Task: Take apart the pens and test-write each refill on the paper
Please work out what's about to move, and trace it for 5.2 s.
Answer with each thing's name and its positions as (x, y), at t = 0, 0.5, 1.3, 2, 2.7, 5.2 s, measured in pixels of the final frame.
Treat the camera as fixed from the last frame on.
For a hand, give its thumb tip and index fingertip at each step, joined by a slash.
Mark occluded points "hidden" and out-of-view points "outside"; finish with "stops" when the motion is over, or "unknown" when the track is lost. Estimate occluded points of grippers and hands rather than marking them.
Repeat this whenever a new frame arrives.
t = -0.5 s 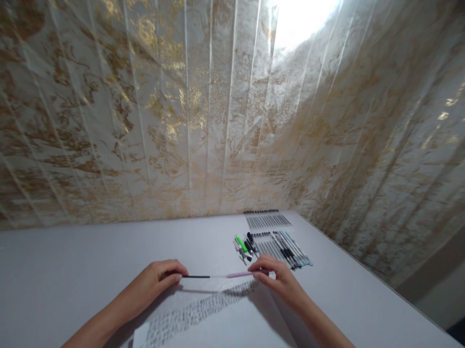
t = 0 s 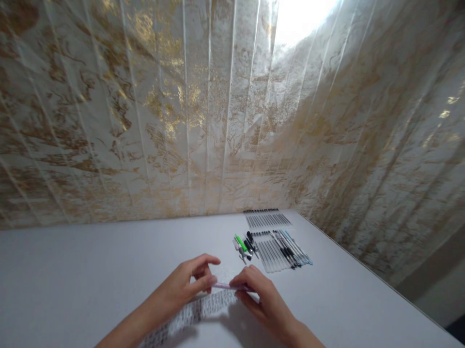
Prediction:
pink pen barrel: (232, 287) (268, 242) (236, 273) (233, 283) (236, 269) (282, 278)
left hand: (214, 272)/(218, 265) (244, 256)/(242, 255) (211, 270)/(209, 267) (213, 282)/(216, 274) (214, 274)/(214, 272) unknown
right hand: (241, 287)/(233, 288) (270, 248)/(268, 245) (248, 277)/(240, 279) (244, 277)/(237, 274) (256, 260)/(260, 276) (262, 285)/(264, 291)

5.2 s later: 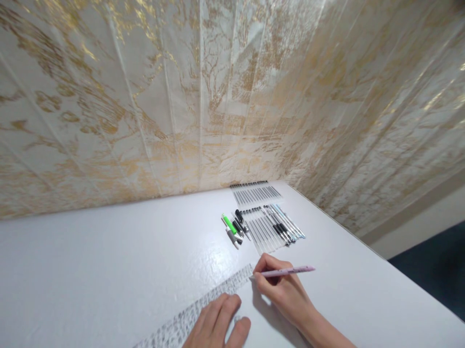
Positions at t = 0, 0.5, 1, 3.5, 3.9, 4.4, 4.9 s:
pink pen barrel: (285, 272) (285, 272) (294, 268) (297, 222) stops
green pen barrel: (230, 224) (230, 224) (230, 224) (230, 224) (224, 228) (198, 246) (198, 249)
sheet of paper with scribbles: (218, 319) (218, 319) (218, 319) hidden (226, 310) stops
right hand: (257, 277)/(260, 284) (257, 277)/(262, 285) (263, 268)/(265, 272) (256, 223)/(251, 225) (260, 224)/(254, 226) (239, 239)/(236, 238) (221, 234)/(219, 236)

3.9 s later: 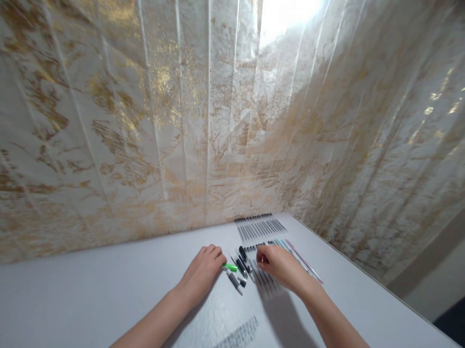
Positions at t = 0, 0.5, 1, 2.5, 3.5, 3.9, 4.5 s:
green pen barrel: (228, 267) (202, 287) (201, 290) (203, 287) (184, 334) (185, 304) (190, 304)
gray pen grip section: (235, 282) (235, 282) (235, 282) (235, 282) outside (190, 340) (198, 313)
black ink refill with clear end: (236, 265) (236, 265) hidden hidden (236, 266) (226, 276) (207, 290)
left hand: (219, 263)/(226, 266) (198, 295)/(201, 291) (199, 299)/(204, 298) (200, 299)/(204, 296) outside (190, 316)/(193, 321) (205, 320)/(190, 323)
right hand: (263, 263)/(257, 265) (243, 280)/(240, 279) (224, 274)/(222, 276) (222, 279)/(216, 278) (241, 271)/(239, 272) (239, 278)/(236, 281) (204, 307)/(205, 314)

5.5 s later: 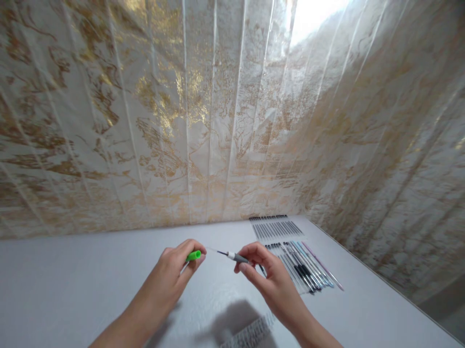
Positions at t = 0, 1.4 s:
green pen barrel: (193, 256) (211, 294)
gray pen grip section: (239, 258) (229, 288)
left hand: (205, 255)/(205, 263) (213, 303)/(216, 318)
right hand: (240, 263)/(239, 263) (231, 288)/(231, 295)

